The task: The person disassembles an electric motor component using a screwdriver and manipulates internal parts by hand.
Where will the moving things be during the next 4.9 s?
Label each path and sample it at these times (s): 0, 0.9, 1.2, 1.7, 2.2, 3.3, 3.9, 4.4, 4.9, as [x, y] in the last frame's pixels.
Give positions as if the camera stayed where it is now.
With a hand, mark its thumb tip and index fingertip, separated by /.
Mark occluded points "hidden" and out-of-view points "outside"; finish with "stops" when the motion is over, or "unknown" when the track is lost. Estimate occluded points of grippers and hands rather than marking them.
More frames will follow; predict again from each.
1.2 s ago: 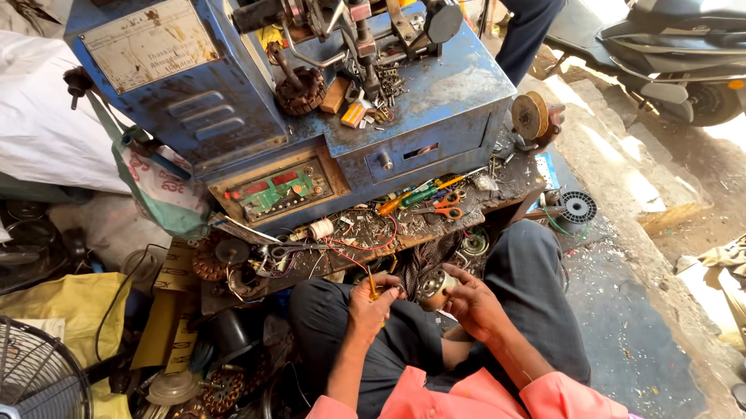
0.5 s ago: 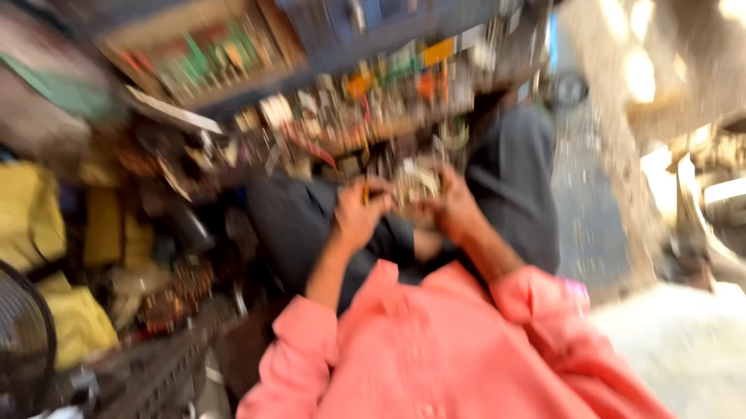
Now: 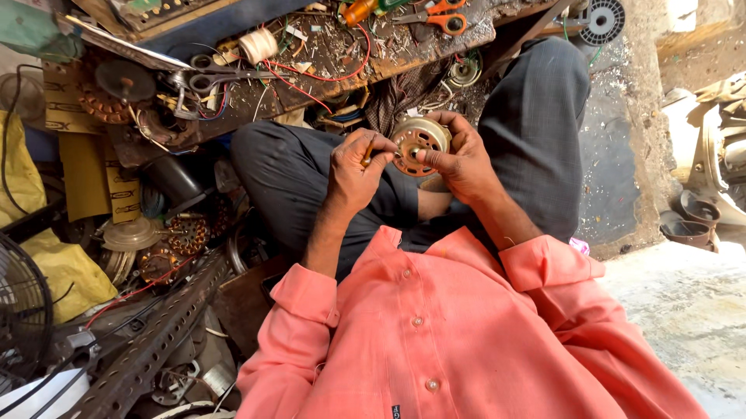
round metal motor housing: [420, 145] [419, 149] [418, 151] [420, 161] [421, 163] [427, 171] stops
small yellow-handled screwdriver: [368, 154] [372, 148] [374, 150] [378, 155] [390, 164] hidden hidden [405, 162] [407, 162]
left hand: [388, 153]/[388, 146] [397, 147]/[397, 140] [396, 149]/[394, 142] [400, 149]/[390, 141] [402, 154]/[395, 149] [409, 163]/[416, 150] [406, 163]/[417, 145] [408, 156]/[410, 149] [409, 156]/[412, 146]
right hand: [418, 154]/[425, 118] [417, 162]/[420, 126] [416, 164]/[419, 128] stops

